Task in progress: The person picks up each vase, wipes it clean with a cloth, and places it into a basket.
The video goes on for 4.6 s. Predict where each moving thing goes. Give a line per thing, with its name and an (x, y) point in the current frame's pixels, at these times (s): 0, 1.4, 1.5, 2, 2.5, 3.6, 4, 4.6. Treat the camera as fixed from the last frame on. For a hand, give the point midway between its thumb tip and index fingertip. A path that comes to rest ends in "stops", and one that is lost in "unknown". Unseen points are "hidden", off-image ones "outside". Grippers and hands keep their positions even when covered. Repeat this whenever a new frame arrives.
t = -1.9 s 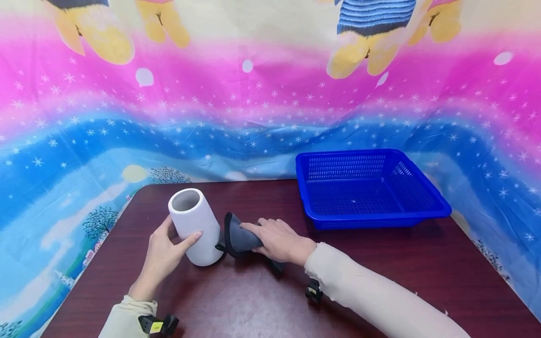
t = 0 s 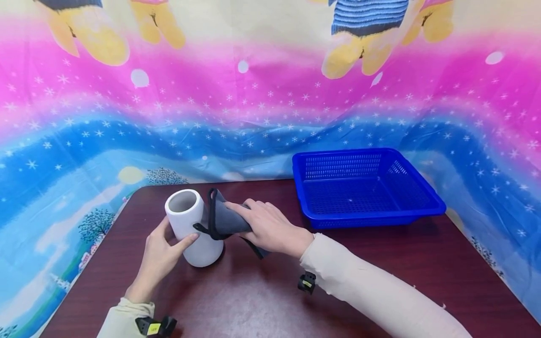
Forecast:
dark gray cloth: (228, 219) (220, 219) (220, 219) (219, 218) (217, 218) (216, 223) (218, 223) (220, 228)
right hand: (232, 220) (224, 220) (225, 220) (223, 219) (221, 220) (223, 225) (223, 226) (226, 230)

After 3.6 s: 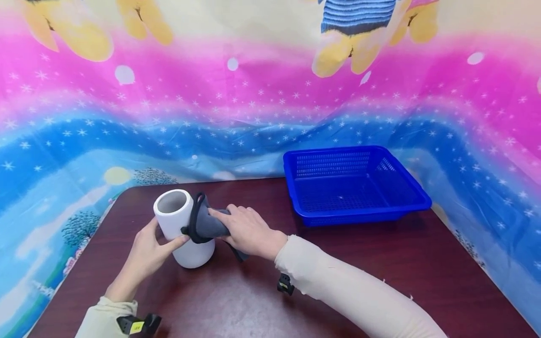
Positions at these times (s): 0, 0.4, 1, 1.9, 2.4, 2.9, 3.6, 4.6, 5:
dark gray cloth: (208, 223) (210, 223) (212, 228) (214, 231) (218, 238) (224, 247) (229, 253) (235, 241) (236, 235)
right hand: (215, 225) (215, 226) (217, 230) (218, 232) (222, 239) (229, 250) (234, 256) (237, 242) (237, 235)

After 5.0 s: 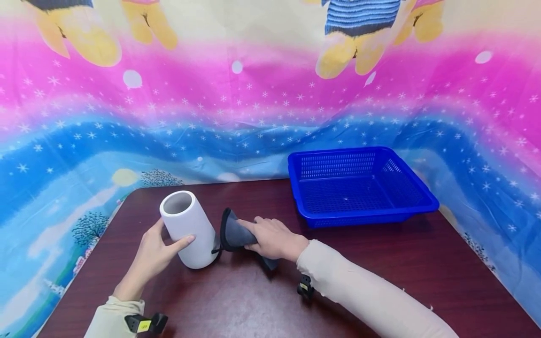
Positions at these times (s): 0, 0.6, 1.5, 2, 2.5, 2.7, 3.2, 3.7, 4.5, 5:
dark gray cloth: (240, 236) (241, 223) (236, 212) (224, 213) (215, 217) (215, 217) (216, 221) (216, 223) (217, 227) (219, 230)
right hand: (242, 235) (243, 224) (233, 212) (219, 212) (211, 218) (211, 220) (213, 224) (213, 226) (215, 229) (216, 232)

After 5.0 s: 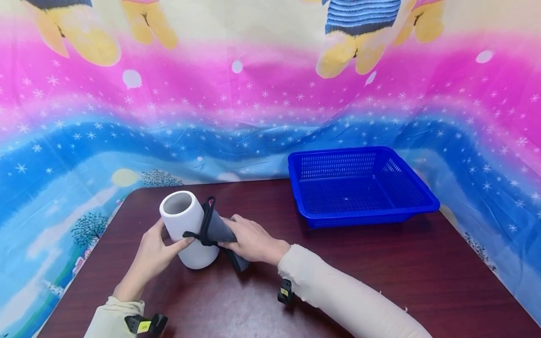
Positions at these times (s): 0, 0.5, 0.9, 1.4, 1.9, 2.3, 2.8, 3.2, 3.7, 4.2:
dark gray cloth: (219, 230) (222, 233) (221, 233) (224, 239) (226, 244) (228, 246) (229, 247) (230, 247) (231, 249) (237, 246)
right hand: (217, 232) (219, 235) (219, 236) (223, 240) (227, 244) (230, 247) (231, 250) (232, 251) (234, 251) (240, 247)

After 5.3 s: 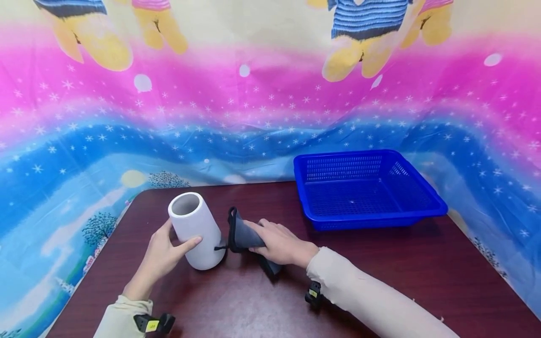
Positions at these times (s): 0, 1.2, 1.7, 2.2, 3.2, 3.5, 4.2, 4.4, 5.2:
dark gray cloth: (247, 238) (245, 222) (240, 219) (234, 218) (223, 222) (224, 224) (224, 226) (224, 227) (226, 233)
right hand: (247, 236) (241, 221) (235, 217) (229, 216) (220, 220) (221, 222) (221, 226) (221, 227) (223, 233)

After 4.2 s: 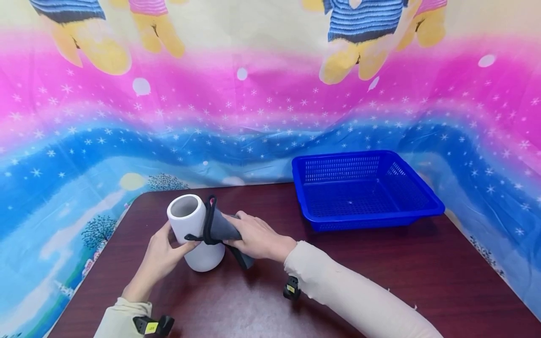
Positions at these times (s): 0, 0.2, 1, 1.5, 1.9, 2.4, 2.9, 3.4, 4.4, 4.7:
dark gray cloth: (223, 228) (224, 229) (226, 234) (227, 235) (227, 236) (228, 237) (232, 246) (233, 248) (235, 251) (236, 252)
right hand: (221, 228) (220, 229) (223, 235) (223, 236) (225, 237) (225, 239) (232, 246) (233, 249) (237, 254) (238, 254)

